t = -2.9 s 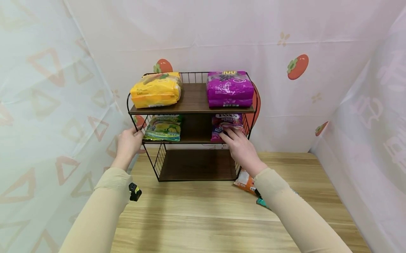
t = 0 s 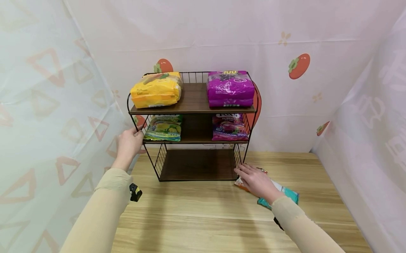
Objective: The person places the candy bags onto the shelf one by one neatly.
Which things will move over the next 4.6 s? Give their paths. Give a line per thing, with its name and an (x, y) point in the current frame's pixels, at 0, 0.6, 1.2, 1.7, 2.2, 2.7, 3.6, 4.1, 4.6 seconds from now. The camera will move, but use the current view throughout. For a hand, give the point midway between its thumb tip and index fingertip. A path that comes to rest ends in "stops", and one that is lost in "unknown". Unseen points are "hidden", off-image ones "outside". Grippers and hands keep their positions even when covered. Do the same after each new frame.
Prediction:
orange-red Fox's fruits candy bag: (248, 183) (248, 183) (251, 179) (251, 179) (251, 179) (250, 182) (243, 194) (233, 203) (233, 206)
right hand: (235, 175) (244, 183) (249, 186) (250, 189) (252, 188) (249, 193) (244, 202) (236, 204) (235, 199)

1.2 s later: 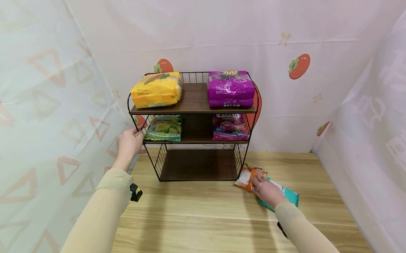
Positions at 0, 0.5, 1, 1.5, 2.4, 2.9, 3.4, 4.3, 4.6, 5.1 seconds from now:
orange-red Fox's fruits candy bag: (251, 179) (251, 179) (251, 179) (250, 182) (243, 194) (233, 202) (233, 205) (236, 201) stops
right hand: (250, 186) (250, 189) (252, 188) (249, 193) (244, 202) (236, 204) (235, 199) (244, 187) stops

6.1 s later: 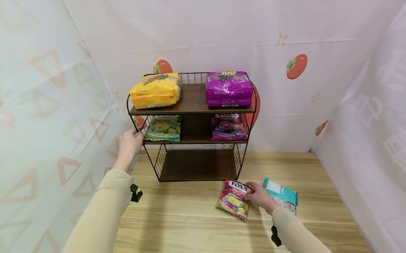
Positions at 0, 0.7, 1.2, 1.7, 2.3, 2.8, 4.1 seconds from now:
orange-red Fox's fruits candy bag: (235, 199) (235, 199) (235, 199) (235, 200) (234, 199) (232, 196) (222, 182)
right hand: (243, 190) (247, 190) (245, 194) (246, 196) (243, 202) (240, 196) (229, 180)

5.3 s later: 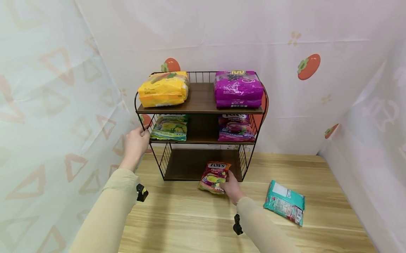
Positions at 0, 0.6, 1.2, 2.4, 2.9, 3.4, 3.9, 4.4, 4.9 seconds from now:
orange-red Fox's fruits candy bag: (214, 177) (207, 175) (200, 173) stops
left hand: (143, 127) (143, 127) (143, 127) (144, 133) (143, 142) (155, 167) (171, 177) (181, 180) (185, 184)
right hand: (222, 177) (213, 176) (206, 174) (237, 183) (252, 170) (248, 159) (244, 159) stops

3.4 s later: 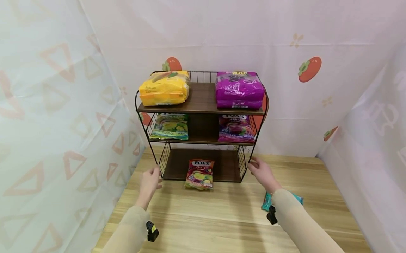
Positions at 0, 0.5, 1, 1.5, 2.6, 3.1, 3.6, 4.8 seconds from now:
orange-red Fox's fruits candy bag: (200, 174) (200, 174) (200, 174) (200, 174) (199, 175) (189, 175) (182, 173) (181, 166)
left hand: (154, 166) (170, 176) (180, 180) (183, 184) (186, 188) (175, 187) (167, 185) (162, 176)

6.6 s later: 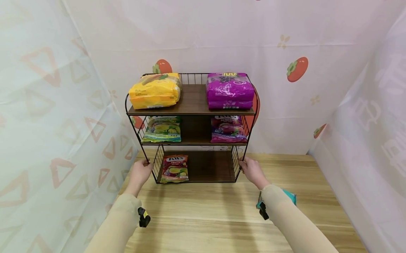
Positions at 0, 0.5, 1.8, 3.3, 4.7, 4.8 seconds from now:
teal candy bag: (289, 197) (289, 197) (289, 197) hidden (274, 202) (275, 201)
left hand: (147, 163) (142, 154) stops
right hand: (237, 163) (236, 163) (256, 171) unknown

